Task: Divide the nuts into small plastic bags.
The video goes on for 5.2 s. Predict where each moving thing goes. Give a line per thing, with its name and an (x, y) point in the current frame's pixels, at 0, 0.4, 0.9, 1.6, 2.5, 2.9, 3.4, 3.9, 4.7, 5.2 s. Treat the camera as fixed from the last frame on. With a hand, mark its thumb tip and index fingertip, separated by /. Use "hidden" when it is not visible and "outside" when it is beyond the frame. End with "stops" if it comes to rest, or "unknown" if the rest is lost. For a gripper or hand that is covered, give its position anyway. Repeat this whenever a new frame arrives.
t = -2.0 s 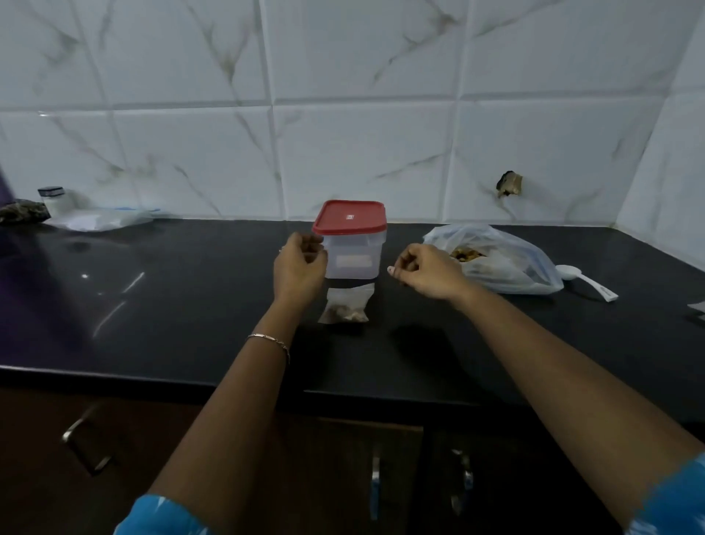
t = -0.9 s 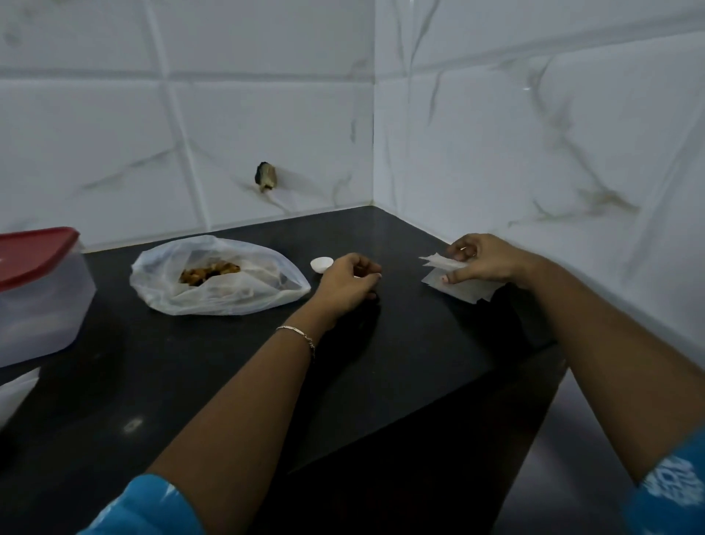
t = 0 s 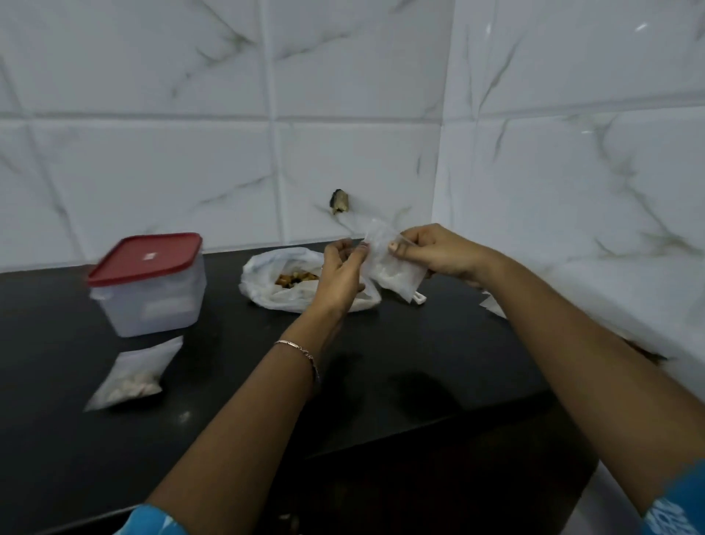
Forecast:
small clear zip bag: (391, 261) (287, 280) (265, 296) (259, 299) (262, 293) (266, 298) (265, 284) (263, 294) (267, 294) (264, 289)
white plastic measuring spoon: (418, 297) (418, 297) (418, 297) (418, 297) (418, 297) (418, 297) (418, 297) (418, 297) (403, 289) (395, 285)
left hand: (362, 243)/(356, 242) (267, 258)/(283, 266) (250, 270)/(257, 276) (259, 276)/(257, 285) (250, 278)/(245, 287) (254, 278)/(250, 290) (295, 321)/(266, 252) (267, 311)/(259, 270) (294, 308)/(278, 283) (289, 297)/(271, 277)
right hand: (389, 244)/(388, 259) (293, 270)/(296, 280) (265, 278)/(263, 277) (256, 271)/(263, 286) (284, 280)/(284, 275) (281, 271)/(283, 294) (280, 289)/(273, 276) (271, 305)/(274, 276) (376, 260)/(373, 259) (405, 281)/(416, 290)

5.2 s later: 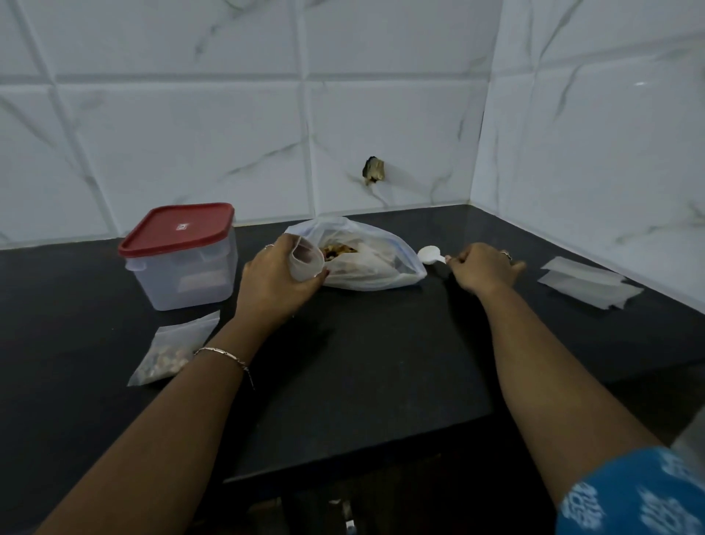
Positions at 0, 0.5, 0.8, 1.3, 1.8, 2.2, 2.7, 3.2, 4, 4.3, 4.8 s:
small clear zip bag: (305, 260) (316, 277) (325, 284) (325, 289) (323, 288) (329, 288) (319, 273) (299, 258) (308, 264) (308, 260) (295, 256)
white plastic measuring spoon: (441, 258) (351, 243) (354, 263) (350, 261) (346, 259) (345, 264) (368, 264) (350, 250) (349, 245) (341, 235) (315, 236)
left hand: (330, 270)/(310, 248) (336, 288)/(324, 270) (338, 297)/(330, 281) (336, 304)/(331, 286) (335, 303)/(333, 285) (336, 302)/(337, 277) (330, 289)/(330, 279) (323, 262)/(302, 253) (329, 266)/(309, 262) (329, 264)/(307, 254) (320, 252)/(297, 245)
right hand: (451, 254)/(462, 265) (370, 240)/(353, 239) (377, 263)/(356, 259) (363, 251)/(349, 247) (365, 260)/(344, 260) (354, 264)/(350, 264) (358, 255)/(358, 255) (364, 247)/(356, 254) (362, 240)/(357, 244) (359, 230)/(351, 234) (329, 240)/(313, 230)

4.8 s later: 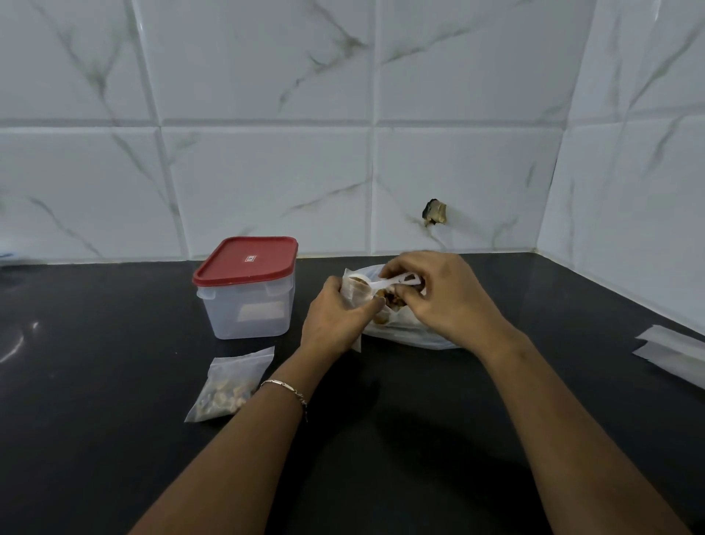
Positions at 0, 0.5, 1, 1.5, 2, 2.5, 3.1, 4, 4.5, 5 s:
white plastic measuring spoon: (386, 282) (383, 268) (398, 286) (389, 290) (395, 294) (401, 304) (401, 307) (405, 287) (404, 280) (374, 287)
left hand: (383, 296)/(359, 287) (390, 293)/(356, 282) (378, 304)/(352, 288) (366, 316)/(343, 296) (364, 324)/(345, 301) (365, 322)/(343, 302) (377, 322)/(360, 305) (375, 316)/(356, 295) (381, 318)/(357, 296) (380, 305)/(354, 290)
right hand: (395, 286)/(380, 275) (396, 264)/(395, 252) (416, 288)/(398, 284) (406, 284)/(390, 287) (406, 294)/(393, 295) (420, 304)/(401, 301) (402, 306)/(400, 305) (422, 293)/(405, 291) (423, 280)/(404, 281) (383, 285)/(366, 271)

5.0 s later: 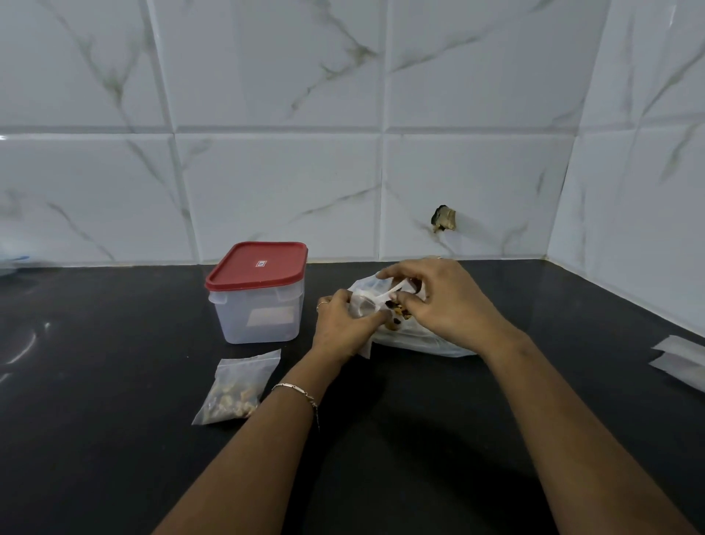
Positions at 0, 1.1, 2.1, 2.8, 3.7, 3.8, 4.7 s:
small clear zip bag: (365, 309) (361, 300) (362, 333) (356, 326) (376, 319) (380, 319) (382, 325)
white plastic measuring spoon: (388, 295) (377, 274) (484, 334) (505, 362) stops
left hand: (390, 312)/(364, 297) (389, 298)/(356, 286) (404, 325)/(351, 296) (391, 291)/(348, 318) (396, 355)/(389, 320) (397, 338)/(390, 316) (357, 289)/(361, 294)
right hand: (394, 292)/(377, 278) (398, 285)/(396, 280) (501, 331)/(504, 333) (367, 319)/(358, 294) (399, 297)/(399, 301) (404, 293)/(402, 299) (409, 294)/(407, 296)

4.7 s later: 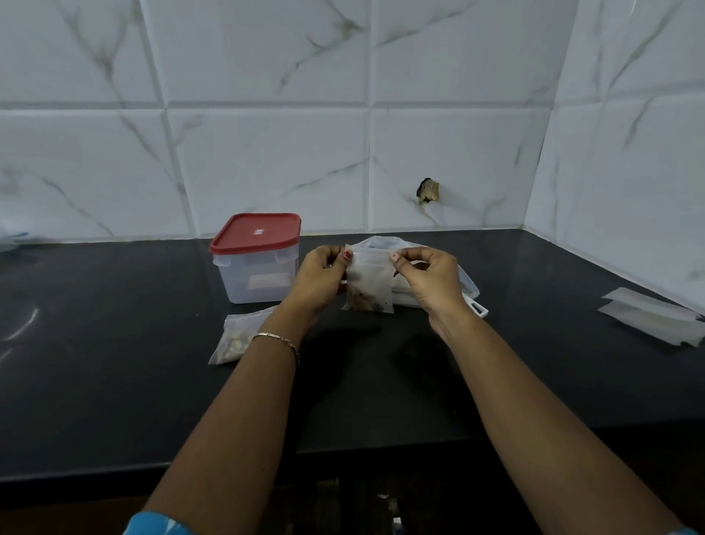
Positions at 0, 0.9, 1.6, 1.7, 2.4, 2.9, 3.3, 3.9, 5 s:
small clear zip bag: (369, 280) (379, 283) (380, 282) (379, 280) (234, 337) (229, 343) stops
small clear zip bag: (652, 304) (652, 304) (652, 304) (652, 304) (652, 304) (652, 304) (652, 304) (638, 296) (411, 267)
left hand: (347, 251)/(351, 256) (371, 258)/(374, 260) (371, 258)/(361, 263) (366, 255)/(361, 263) (217, 304)/(219, 311) (230, 277)/(216, 266) (406, 264)/(405, 263) (458, 261)/(462, 258) (414, 291)/(400, 266)
right hand: (393, 253)/(391, 255) (384, 252)/(386, 253) (384, 254)/(397, 260) (389, 252)/(398, 258) (296, 293)/(304, 301) (293, 302)/(302, 308) (476, 272)/(484, 256) (639, 314)/(651, 304) (402, 247)/(399, 245)

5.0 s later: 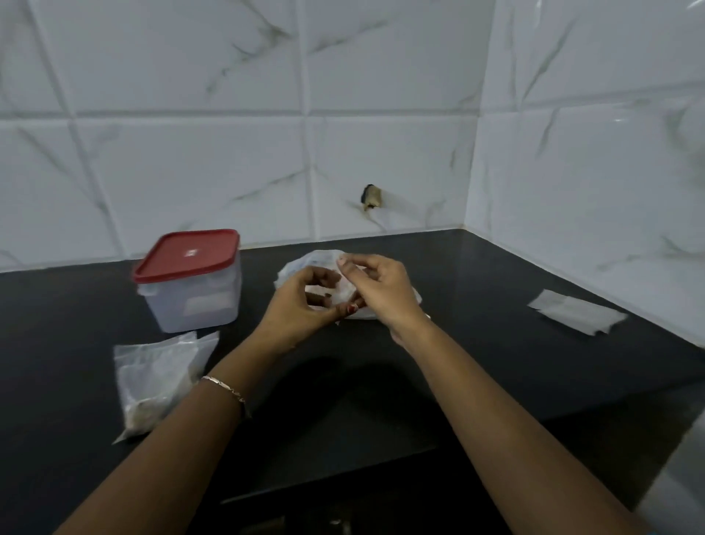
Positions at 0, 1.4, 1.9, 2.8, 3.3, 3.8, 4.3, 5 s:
small clear zip bag: (345, 287) (320, 301) (324, 300) (316, 305) (287, 289) (286, 277) (272, 267) (290, 285)
white plastic measuring spoon: (408, 316) (408, 316) (408, 316) (400, 305) (397, 301) (353, 274) (339, 279) (320, 275)
left hand: (354, 306)/(340, 281) (308, 281)/(310, 284) (330, 291)/(324, 277) (334, 310)/(322, 277) (309, 294)/(289, 281) (314, 280)/(304, 272) (302, 271)/(291, 266) (308, 293)/(302, 281)
right hand: (339, 263)/(337, 261) (344, 290)/(343, 280) (342, 276)/(333, 285) (358, 284)/(347, 275) (408, 306)/(418, 298) (365, 274)/(356, 271) (356, 274)/(340, 272) (334, 278)/(326, 280)

